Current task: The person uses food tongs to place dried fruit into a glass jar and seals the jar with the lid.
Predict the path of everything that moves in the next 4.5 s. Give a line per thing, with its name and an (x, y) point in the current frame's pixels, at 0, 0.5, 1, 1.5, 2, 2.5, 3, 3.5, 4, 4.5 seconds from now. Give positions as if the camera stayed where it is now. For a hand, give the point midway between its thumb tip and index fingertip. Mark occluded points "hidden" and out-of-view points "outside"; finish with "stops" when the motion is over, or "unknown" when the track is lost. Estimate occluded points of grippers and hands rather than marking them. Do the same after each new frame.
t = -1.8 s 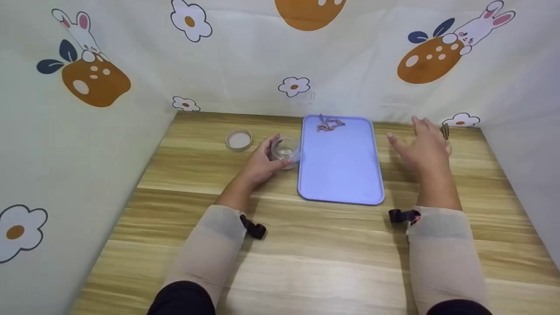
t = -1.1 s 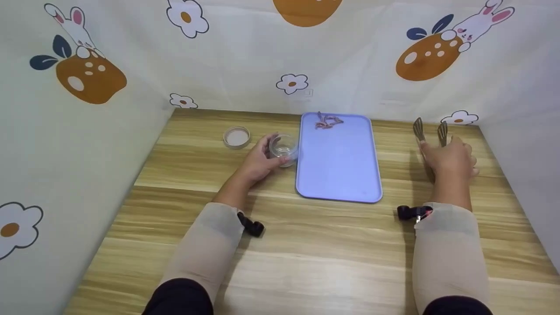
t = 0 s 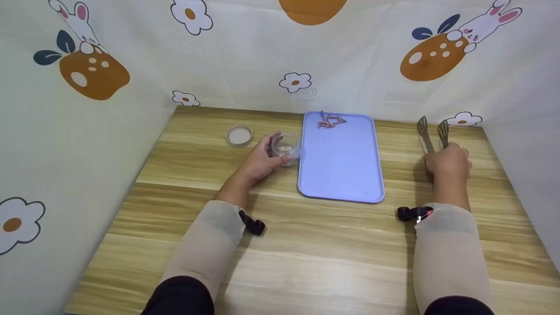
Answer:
metal slotted food tongs: (436, 143) (412, 128) (366, 128) (350, 124) (347, 124) (345, 124) (342, 118) (325, 120) (303, 134) (298, 144)
thin dried fruit strip: hidden hidden hidden hidden hidden hidden hidden hidden (291, 127) (285, 140)
right hand: (435, 154) (411, 141) (369, 137) (361, 133) (363, 135) (361, 135) (358, 129) (344, 132) (325, 143) (320, 155)

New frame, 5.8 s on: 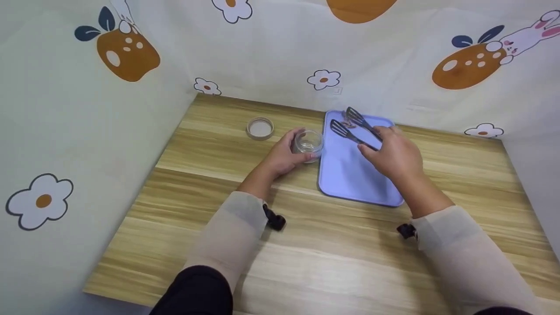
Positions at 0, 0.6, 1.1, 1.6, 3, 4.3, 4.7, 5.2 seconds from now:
metal slotted food tongs: (361, 133) (374, 125) (373, 125) (375, 126) (382, 119) (337, 128) (330, 135) (329, 137)
right hand: (363, 141) (378, 134) (376, 137) (378, 139) (386, 133) (341, 140) (336, 147) (333, 146)

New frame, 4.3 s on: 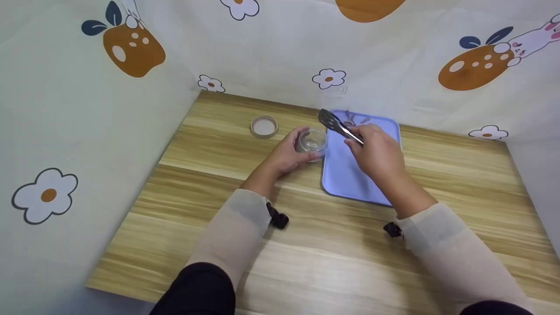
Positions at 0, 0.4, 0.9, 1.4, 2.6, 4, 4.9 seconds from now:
metal slotted food tongs: (341, 128) (335, 134) (334, 136) (332, 137) (373, 122) (377, 124) (378, 123)
right hand: (346, 139) (340, 147) (337, 146) (337, 145) (375, 133) (381, 139) (380, 136)

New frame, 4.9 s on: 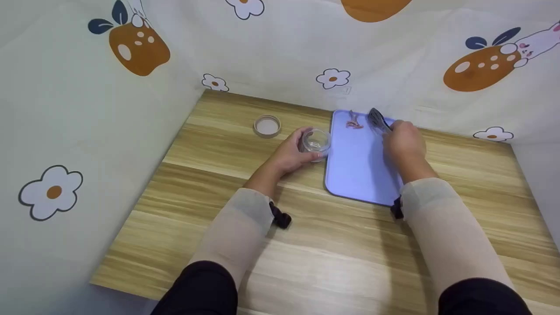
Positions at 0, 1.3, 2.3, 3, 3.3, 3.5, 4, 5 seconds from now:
metal slotted food tongs: (382, 123) (343, 131) (337, 139) (341, 135) (348, 133) (354, 130) (374, 121) (371, 121)
right hand: (384, 137) (347, 144) (341, 151) (344, 144) (351, 142) (358, 140) (376, 131) (377, 137)

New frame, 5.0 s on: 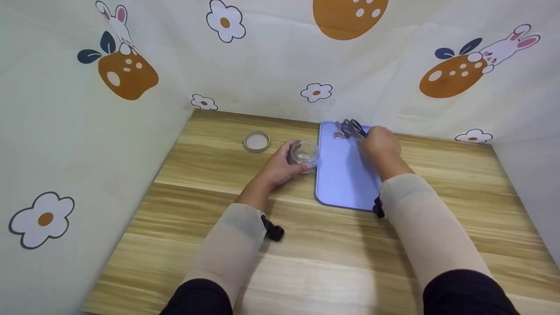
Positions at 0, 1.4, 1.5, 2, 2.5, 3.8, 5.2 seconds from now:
metal slotted food tongs: (356, 130) (361, 126) (360, 125) (350, 128) (333, 142) (329, 152) (360, 142)
right hand: (363, 146) (366, 141) (365, 139) (354, 142) (336, 154) (333, 160) (365, 153)

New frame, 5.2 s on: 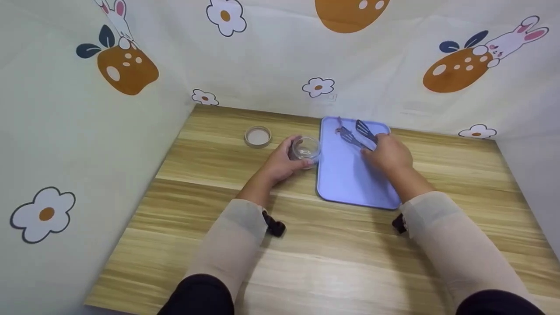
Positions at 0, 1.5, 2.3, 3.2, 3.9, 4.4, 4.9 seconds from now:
metal slotted food tongs: (362, 137) (371, 130) (370, 127) (346, 132) (327, 146) stops
right hand: (367, 148) (378, 143) (376, 142) (349, 143) (330, 157) stops

